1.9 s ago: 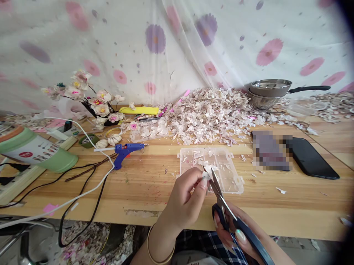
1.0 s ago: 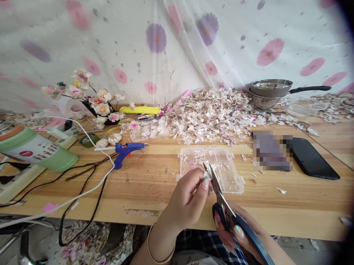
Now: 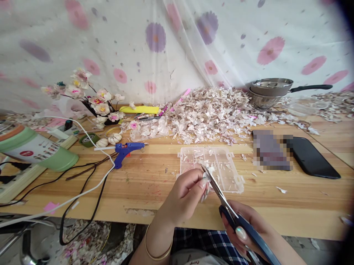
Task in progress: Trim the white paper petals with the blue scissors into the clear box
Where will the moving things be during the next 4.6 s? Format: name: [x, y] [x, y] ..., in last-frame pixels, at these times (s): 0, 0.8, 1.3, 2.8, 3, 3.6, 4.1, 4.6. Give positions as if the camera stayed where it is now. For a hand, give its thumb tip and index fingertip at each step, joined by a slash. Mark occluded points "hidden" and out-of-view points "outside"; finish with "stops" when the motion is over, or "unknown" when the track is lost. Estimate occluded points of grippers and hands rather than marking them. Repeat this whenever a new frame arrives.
blue-handled scissors: [230, 210] [231, 210] [247, 186] [152, 109] [146, 109] [207, 115] [237, 126] [236, 129]
left hand: [207, 179]/[204, 195] [206, 180]/[204, 194] [205, 174]/[213, 182] [173, 173]/[180, 173] [173, 174]/[181, 174] [173, 171]/[180, 172] [176, 167]/[181, 170] [178, 168]/[182, 171]
right hand: [231, 228]/[226, 231] [230, 228]/[234, 230] [230, 194]/[231, 204] [148, 117]/[152, 116] [143, 115]/[147, 114] [199, 129]/[205, 123] [237, 133]/[239, 132] [235, 138]/[238, 136]

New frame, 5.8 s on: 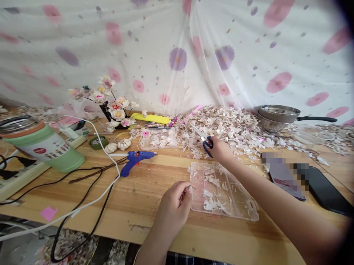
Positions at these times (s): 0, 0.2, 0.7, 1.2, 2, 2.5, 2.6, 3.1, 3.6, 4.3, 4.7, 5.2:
blue-handled scissors: [205, 141] [207, 140] [236, 137] [246, 143] [248, 145] [238, 147] [238, 147] [239, 147] [262, 140] [253, 141] [252, 141] [249, 142]
left hand: [190, 188]/[194, 190] [190, 188]/[193, 191] [192, 189]/[197, 188] [194, 148]/[195, 150] [207, 143]/[203, 141] [194, 141]/[190, 141] [194, 139]/[191, 139] [189, 136]/[189, 131] [214, 149]/[217, 146] [204, 132]/[210, 128] [202, 128]/[208, 125] [201, 124]/[205, 119]
right hand: [205, 146]/[208, 144] [206, 145]/[209, 143] [221, 145]/[228, 145] [230, 152]/[237, 152] [231, 153]/[240, 153] [223, 157]/[231, 156] [223, 157]/[231, 156] [223, 157]/[232, 155] [244, 143]/[251, 147] [239, 145]/[245, 148] [237, 147]/[243, 149] [235, 148]/[240, 150]

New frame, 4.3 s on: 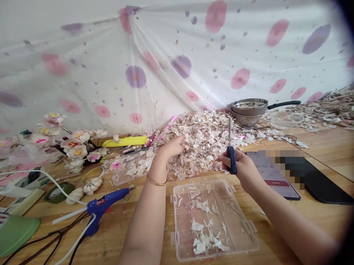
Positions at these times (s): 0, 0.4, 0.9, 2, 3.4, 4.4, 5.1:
blue-handled scissors: [230, 148] [228, 149] [226, 150] [225, 151] [222, 152] stops
left hand: [182, 145]/[188, 139] [179, 142]/[185, 137] [176, 138]/[180, 131] [179, 146]/[176, 148] [187, 158]/[191, 157] [190, 167]/[189, 165] [192, 166]/[195, 168]
right hand: [217, 156]/[224, 156] [215, 159]/[223, 159] [213, 160]/[220, 160] [212, 160]/[220, 161] [211, 162]/[218, 162] stops

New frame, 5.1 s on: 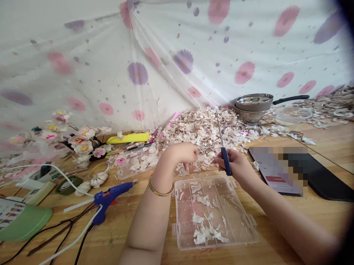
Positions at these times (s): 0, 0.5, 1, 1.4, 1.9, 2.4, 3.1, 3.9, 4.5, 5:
blue-handled scissors: [223, 149] [230, 146] [233, 146] [224, 167] [216, 189] [239, 233] [214, 246] [210, 244] [211, 238] [211, 237]
white paper petal: [200, 156] [210, 152] [214, 153] [204, 187] [201, 203] [189, 207] [189, 207] [191, 205] [190, 200] [189, 200]
left hand: [193, 162]/[196, 164] [207, 156]/[205, 164] [210, 159]/[211, 166] [201, 196]/[206, 201] [200, 212]/[204, 210] [186, 217]/[191, 215] [181, 215]/[186, 215] [187, 214]/[189, 221] [187, 211]/[191, 212] [188, 211]/[191, 211]
right hand: [212, 160]/[218, 157] [214, 154]/[223, 154] [215, 156]/[225, 155] [207, 183]/[215, 177] [201, 204]/[207, 197] [236, 263]/[221, 243] outside/[202, 244] outside outside outside

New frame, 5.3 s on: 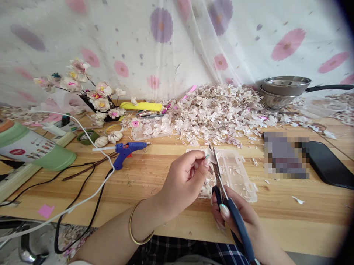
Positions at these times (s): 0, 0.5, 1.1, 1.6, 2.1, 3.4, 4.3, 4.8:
blue-handled scissors: [222, 188] [234, 191] [227, 193] [228, 192] [229, 190] [234, 194] [238, 197] [239, 199]
white paper petal: [211, 155] [210, 158] [212, 162] [214, 166] [215, 166] [214, 165] stops
left hand: [211, 161]/[209, 166] [211, 162]/[209, 167] [213, 166]/[211, 173] [215, 170]/[212, 178] [217, 170]/[213, 176] [214, 169]/[210, 174] [213, 169]/[209, 175] [213, 168]/[207, 176]
right hand: [217, 202]/[213, 206] [226, 210]/[217, 198] [217, 212]/[219, 203] [226, 215]/[218, 207] [228, 212]/[219, 207] [240, 220]/[229, 217] [246, 226]/[235, 222] [241, 224]/[240, 226]

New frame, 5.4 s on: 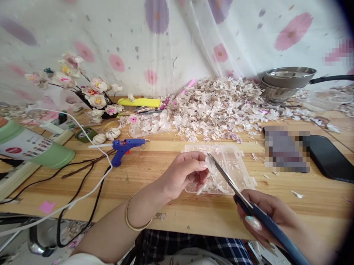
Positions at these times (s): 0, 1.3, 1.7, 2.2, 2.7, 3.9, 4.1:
blue-handled scissors: [240, 196] [251, 175] [239, 172] [234, 176] [266, 163] [263, 164] [264, 164]
white paper petal: [210, 163] [222, 201] [221, 202] [221, 205] [233, 169] [219, 174] [218, 175]
left hand: [209, 166]/[204, 173] [220, 204]/[217, 207] [218, 206]/[215, 211] [218, 207]/[216, 213] [234, 196]/[224, 204] [216, 178]/[216, 184] [215, 174]/[212, 182]
right hand: [241, 217]/[244, 221] [238, 188]/[239, 190] [218, 194]/[231, 187] [217, 195]/[228, 191] [232, 171]/[246, 170] [224, 174]/[237, 174] [229, 176]/[237, 180]

